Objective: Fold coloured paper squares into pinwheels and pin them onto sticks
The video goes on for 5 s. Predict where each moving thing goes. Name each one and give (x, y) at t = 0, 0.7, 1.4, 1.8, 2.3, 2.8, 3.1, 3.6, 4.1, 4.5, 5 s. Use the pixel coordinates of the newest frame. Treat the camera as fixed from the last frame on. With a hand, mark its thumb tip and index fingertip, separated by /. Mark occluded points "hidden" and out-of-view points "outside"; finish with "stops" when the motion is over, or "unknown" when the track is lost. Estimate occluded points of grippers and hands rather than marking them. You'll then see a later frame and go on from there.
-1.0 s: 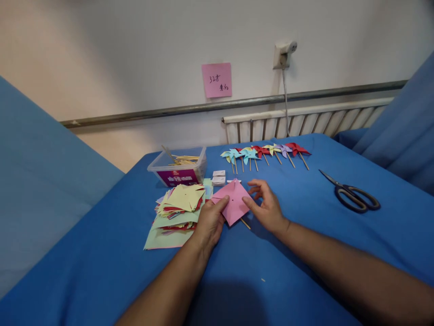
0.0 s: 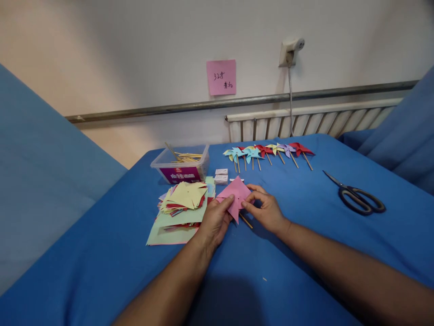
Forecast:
pink paper pinwheel square: (235, 197) (236, 194) (238, 195) (239, 195) (238, 195) (238, 195) (238, 195) (238, 195) (242, 206) (245, 212) (247, 198)
left hand: (236, 195)/(237, 190) (238, 197)/(238, 196) (242, 199)/(241, 198) (243, 201)/(242, 200) (243, 202)/(241, 200) (244, 201)/(241, 200) (243, 201)/(241, 200) (244, 202)/(241, 200) (242, 208)/(243, 204) (246, 215)/(245, 213) (246, 203)/(245, 204)
right hand: (243, 203)/(246, 206) (244, 203)/(245, 208) (242, 203)/(247, 209) (242, 202)/(248, 208) (242, 203)/(247, 208) (242, 203)/(247, 208) (242, 203)/(247, 208) (242, 203)/(247, 208) (266, 178)/(255, 185) (245, 210)/(244, 200) (248, 195)/(251, 190)

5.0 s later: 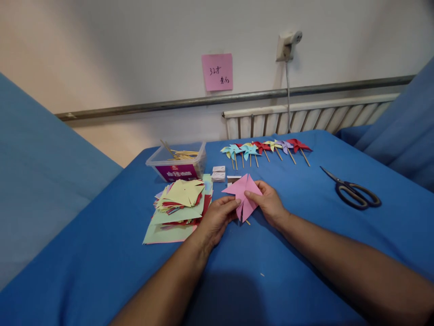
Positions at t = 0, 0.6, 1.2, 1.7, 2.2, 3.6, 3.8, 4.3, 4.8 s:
pink paper pinwheel square: (243, 196) (243, 194) (242, 197) (243, 197) (243, 197) (230, 193) (230, 194) (233, 193) (236, 194)
left hand: (242, 201)/(241, 201) (239, 197)/(239, 199) (242, 199)/(241, 201) (241, 197)/(240, 200) (241, 197)/(241, 200) (231, 193)/(232, 191) (231, 193)/(232, 191) (237, 196)/(238, 190) (239, 197)/(240, 192)
right hand: (245, 192)/(248, 187) (245, 191)/(248, 187) (245, 193)/(246, 190) (246, 192)/(246, 188) (246, 192)/(246, 189) (247, 208)/(235, 199) (242, 209)/(233, 201) (242, 202)/(243, 205) (243, 202)/(245, 206)

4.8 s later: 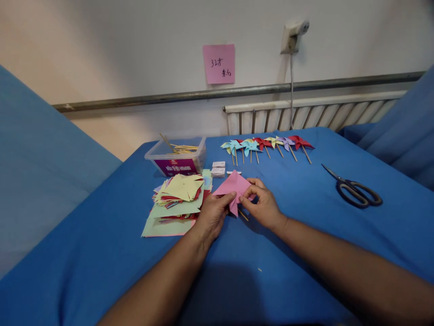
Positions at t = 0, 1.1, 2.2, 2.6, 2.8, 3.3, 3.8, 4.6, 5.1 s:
pink paper pinwheel square: (235, 190) (235, 190) (237, 192) (242, 200) (242, 202) (244, 196) (243, 193) (232, 190) (236, 192)
left hand: (238, 193)/(239, 188) (239, 194)/(239, 189) (240, 195)/(240, 195) (245, 201)/(242, 194) (245, 204)/(239, 193) (239, 195)/(234, 188) (243, 196)/(242, 190) (231, 191)/(229, 183) (238, 194)/(236, 187)
right hand: (242, 198)/(243, 202) (242, 196)/(245, 202) (243, 191)/(247, 183) (241, 198)/(242, 189) (241, 200)/(240, 191) (243, 192)/(247, 185) (245, 189)/(250, 183) (245, 202)/(240, 187) (242, 196)/(245, 199)

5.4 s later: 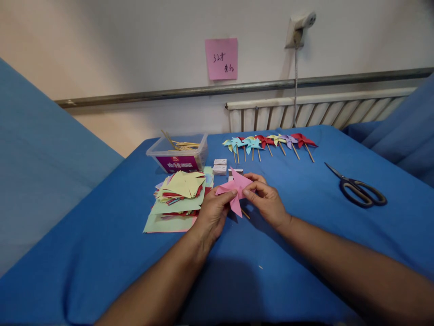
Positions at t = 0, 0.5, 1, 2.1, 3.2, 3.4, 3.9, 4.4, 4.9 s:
pink paper pinwheel square: (237, 190) (236, 190) (238, 190) (238, 192) (238, 194) (241, 200) (244, 210) (245, 193) (244, 191)
left hand: (239, 191)/(236, 185) (238, 192)/(233, 186) (240, 192)/(233, 188) (241, 194)/(234, 189) (242, 196)/(236, 191) (244, 201)/(239, 193) (245, 212)/(241, 195) (242, 195)/(238, 185) (245, 194)/(247, 193)
right hand: (244, 192)/(244, 195) (241, 196)/(244, 199) (243, 193)/(246, 198) (243, 193)/(246, 198) (242, 194)/(245, 194) (245, 188)/(248, 178) (242, 207)/(240, 196) (244, 188)/(250, 182) (245, 186)/(252, 183)

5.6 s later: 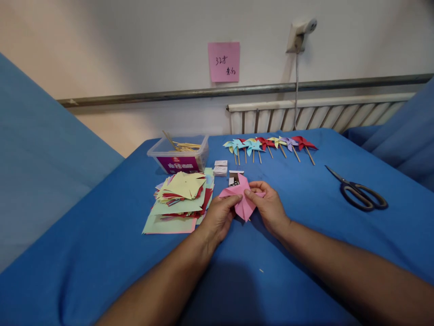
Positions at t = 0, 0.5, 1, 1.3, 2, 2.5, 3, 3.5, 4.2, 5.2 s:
pink paper pinwheel square: (243, 197) (230, 189) (232, 190) (233, 190) (236, 190) (237, 190) (237, 191) (237, 191) (240, 198) (241, 197)
left hand: (244, 196)/(244, 191) (233, 189)/(232, 182) (233, 189)/(232, 183) (234, 190)/(234, 184) (240, 193)/(238, 189) (241, 194)/(239, 190) (241, 194)/(239, 192) (241, 196)/(239, 193) (243, 204)/(244, 199) (244, 199)/(242, 194)
right hand: (245, 190)/(250, 186) (249, 200)/(241, 190) (240, 200)/(239, 198) (239, 200)/(239, 202) (246, 193)/(247, 197) (245, 194)/(246, 197) (244, 194)/(245, 198) (244, 195)/(246, 199) (243, 196)/(246, 186) (244, 194)/(247, 187)

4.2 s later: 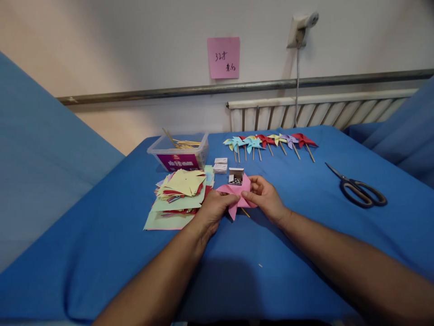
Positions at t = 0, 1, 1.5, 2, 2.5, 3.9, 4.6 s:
pink paper pinwheel square: (239, 195) (240, 194) (223, 180) (224, 181) (225, 182) (229, 185) (230, 186)
small open box of pins: (236, 177) (236, 177) (237, 177) (237, 179) (238, 182) (238, 196) (239, 196)
left hand: (242, 200)/(243, 195) (243, 196)/(241, 191) (225, 182)/(222, 180) (226, 183)/(224, 179) (227, 183)/(223, 179) (231, 186)/(229, 183) (232, 187)/(229, 183)
right hand: (242, 193)/(245, 183) (243, 190)/(246, 184) (249, 188)/(241, 178) (248, 191)/(242, 184) (248, 194)/(240, 181) (242, 194)/(241, 195) (242, 197)/(238, 199)

